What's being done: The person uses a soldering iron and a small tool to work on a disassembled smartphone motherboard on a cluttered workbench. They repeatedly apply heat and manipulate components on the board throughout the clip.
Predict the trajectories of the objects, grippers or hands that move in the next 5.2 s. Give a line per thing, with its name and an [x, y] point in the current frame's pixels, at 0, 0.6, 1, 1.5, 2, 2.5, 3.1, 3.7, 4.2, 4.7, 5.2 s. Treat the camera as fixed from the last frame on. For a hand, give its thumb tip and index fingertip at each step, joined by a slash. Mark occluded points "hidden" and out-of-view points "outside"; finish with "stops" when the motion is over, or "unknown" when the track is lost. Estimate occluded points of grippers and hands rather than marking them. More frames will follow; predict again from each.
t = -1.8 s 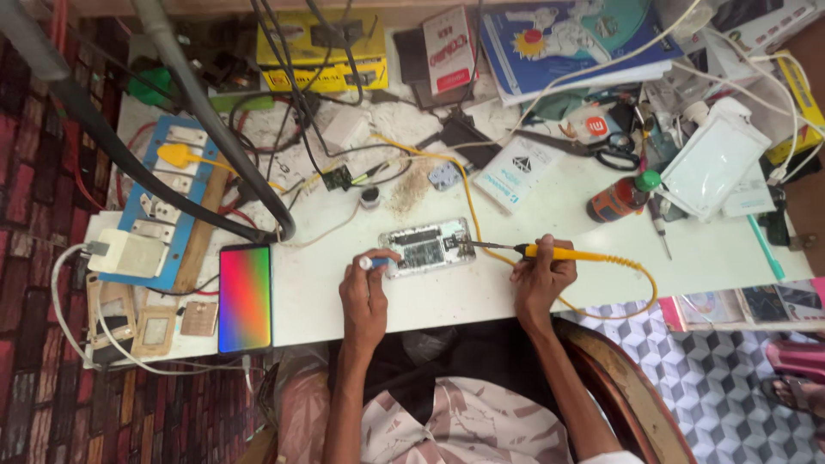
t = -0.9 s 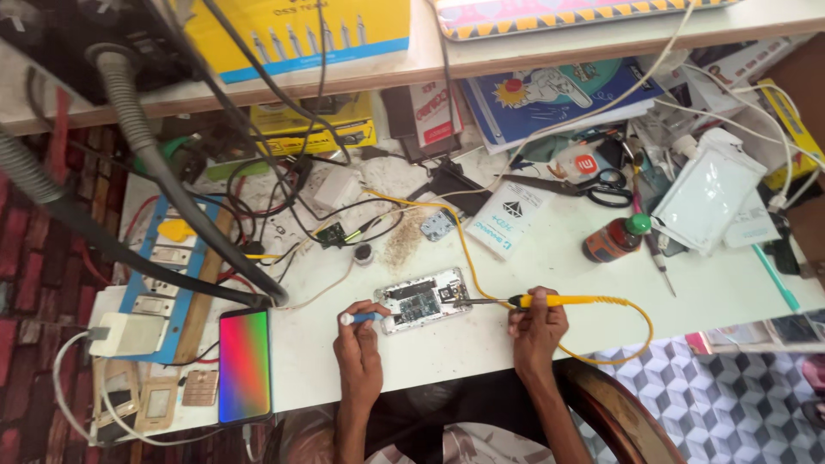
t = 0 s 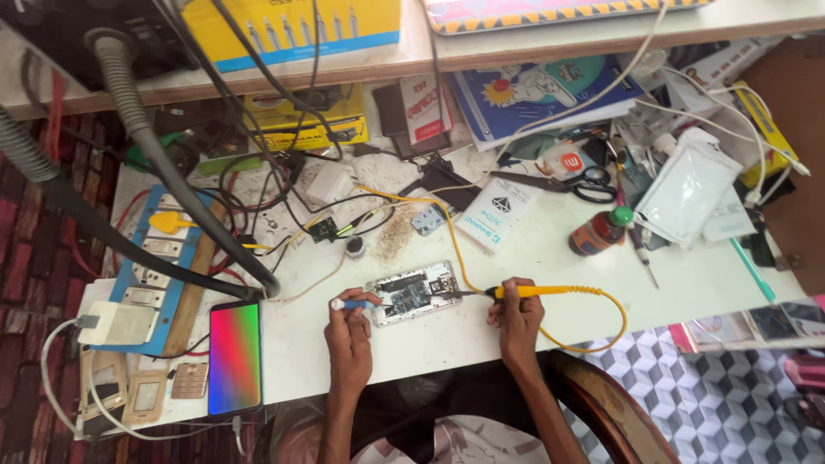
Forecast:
yellow soldering iron: [514, 293] [512, 287] [507, 285] [505, 281] [502, 281] [517, 286] [516, 303] [522, 303] [517, 301] [531, 288] [517, 298]
small blue screwdriver: [351, 304] [334, 295] [323, 313] [324, 306] [313, 313] [333, 292] [337, 291] stops
left hand: [355, 307]/[359, 290] [338, 297]/[341, 284] [329, 312]/[328, 299] [324, 299]/[324, 288] [314, 309]/[313, 299] [335, 290]/[339, 281] [340, 289]/[343, 281] stops
right hand: [511, 281]/[501, 288] [505, 278]/[498, 281] [500, 276]/[493, 279] [497, 269]/[490, 273] [494, 273]/[486, 277] [510, 273]/[499, 281] [508, 289]/[504, 295] [516, 293]/[508, 297] [510, 285]/[502, 292] [531, 274]/[516, 283] [509, 285]/[500, 292]

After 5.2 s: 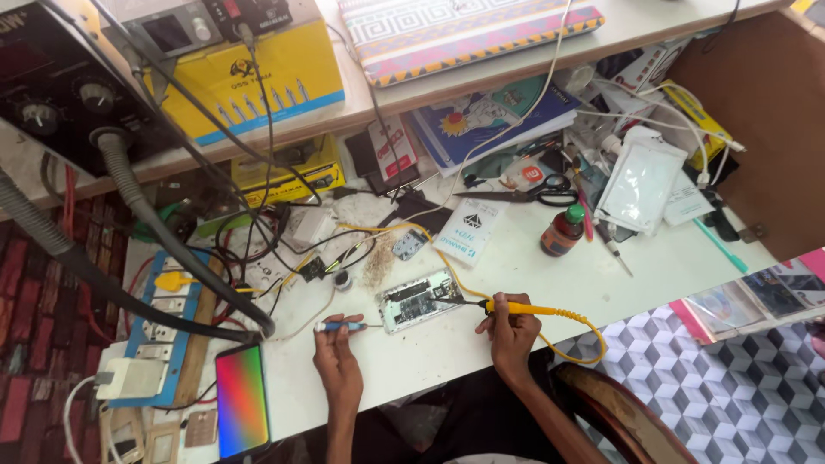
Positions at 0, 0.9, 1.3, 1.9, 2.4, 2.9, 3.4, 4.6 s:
small blue screwdriver: [340, 326] [345, 324] [348, 324] [350, 320] [349, 321] [348, 319] [405, 326] [355, 323]
left hand: [342, 322]/[344, 314] [349, 324]/[352, 316] [350, 324]/[353, 314] [355, 320]/[358, 312] [354, 321]/[358, 312] [349, 317]/[354, 311] [394, 333]/[406, 322] [373, 319]/[358, 315]
right hand: [499, 296]/[493, 304] [509, 299]/[503, 308] [514, 298]/[507, 305] [508, 297]/[505, 302] [497, 295]/[498, 299] [491, 298]/[490, 304] [514, 291]/[513, 288] [494, 299]/[497, 292]

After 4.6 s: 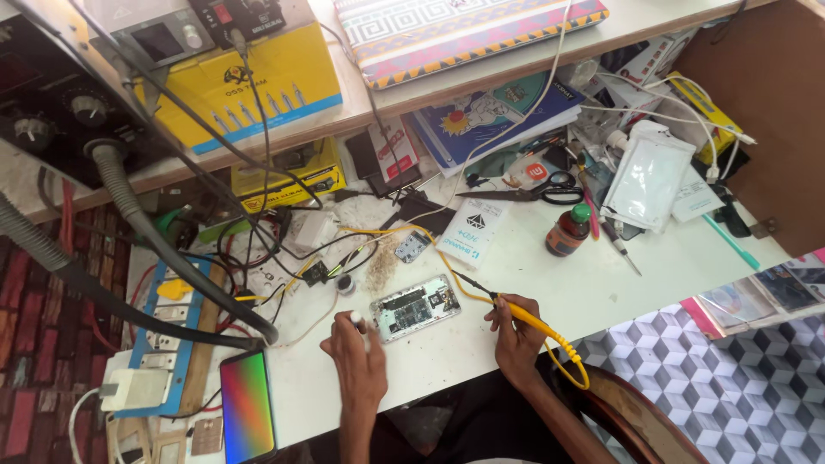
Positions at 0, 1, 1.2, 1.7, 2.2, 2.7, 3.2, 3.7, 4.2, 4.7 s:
yellow soldering iron: [517, 311] [525, 303] [529, 299] [510, 300] stops
small blue screwdriver: [360, 326] [377, 324] [371, 313] [355, 313] [352, 321] [358, 316] [364, 312] [359, 316] stops
left hand: [377, 322]/[362, 318] [405, 326]/[373, 313] [379, 316]/[380, 317] [354, 305]/[356, 298] [353, 315]/[358, 311] [361, 312]/[369, 305] [369, 307]/[374, 299] [364, 309]/[370, 304] [366, 313]/[371, 306] [357, 311]/[358, 304]
right hand: [499, 300]/[502, 292] [512, 288]/[510, 287] [523, 284]/[515, 285] [504, 286]/[495, 292] stops

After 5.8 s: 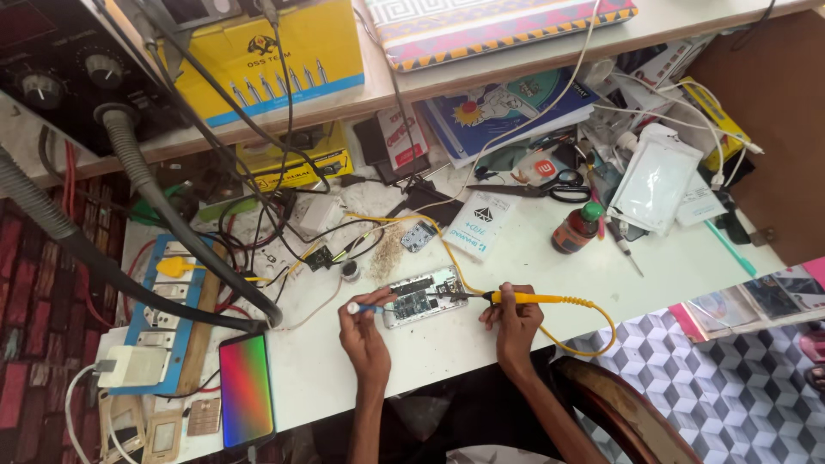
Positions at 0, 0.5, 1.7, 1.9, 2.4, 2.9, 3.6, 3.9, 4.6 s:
right hand: [507, 283]/[499, 292] [509, 282]/[497, 290] [509, 283]/[499, 291] [505, 283]/[495, 292] [517, 281]/[502, 281] [522, 282]/[501, 284] [517, 281]/[499, 286] [513, 280]/[496, 288] [531, 285]/[508, 286]

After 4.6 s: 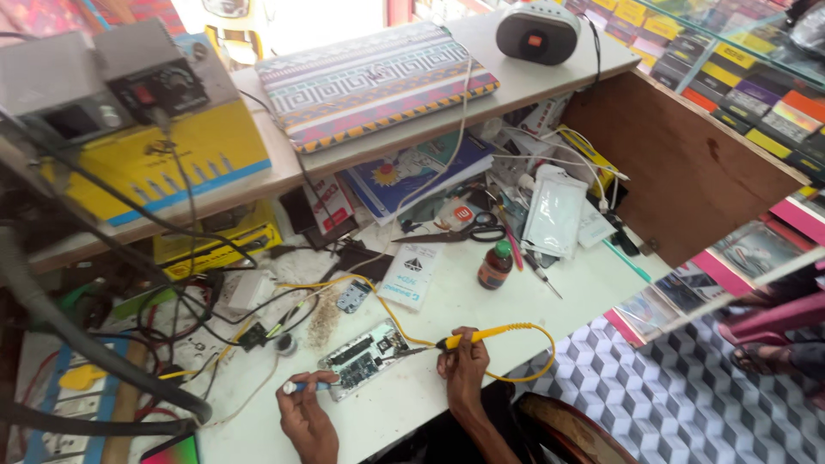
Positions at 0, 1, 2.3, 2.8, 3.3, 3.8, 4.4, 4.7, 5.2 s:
left hand: [309, 375]/[307, 369] [320, 380]/[325, 372] [312, 373]/[313, 366] [304, 365]/[303, 360] [308, 375]/[308, 370] [311, 386]/[312, 381] [315, 383]/[323, 379] [315, 382]/[319, 377] [429, 410]/[426, 404]
right hand: [471, 322]/[452, 327] [455, 330]/[444, 331] [449, 328]/[438, 338] [452, 327]/[437, 336] [472, 329]/[453, 336] [464, 334]/[456, 336] [445, 335]/[442, 341] [440, 333]/[438, 340] [437, 332]/[434, 338]

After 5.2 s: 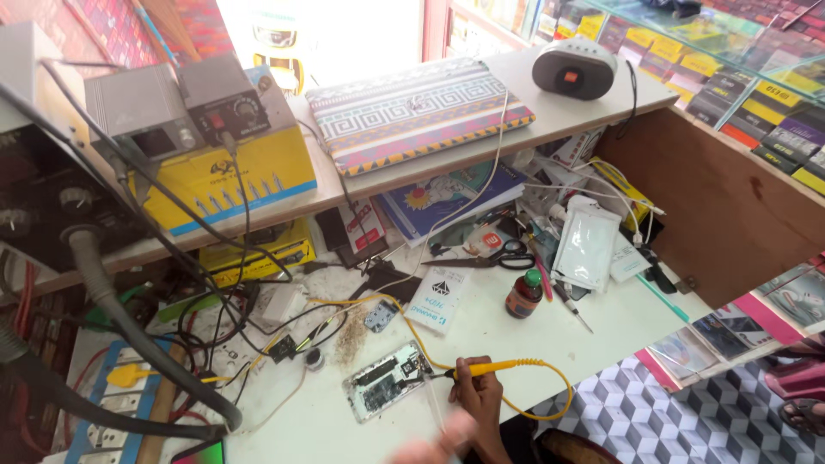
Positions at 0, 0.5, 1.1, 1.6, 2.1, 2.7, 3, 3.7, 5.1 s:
left hand: [449, 439]/[447, 433] outside outside [345, 405]/[349, 398] [344, 407]/[348, 400] [344, 409]/[350, 401] [346, 411]/[353, 403] stops
right hand: [460, 359]/[457, 365] [453, 360]/[449, 367] [480, 359]/[474, 363] [477, 360]/[473, 364] [471, 362]/[469, 370] [481, 361]/[477, 369] [478, 359]/[475, 368] [472, 357]/[471, 367] [473, 355]/[470, 363]

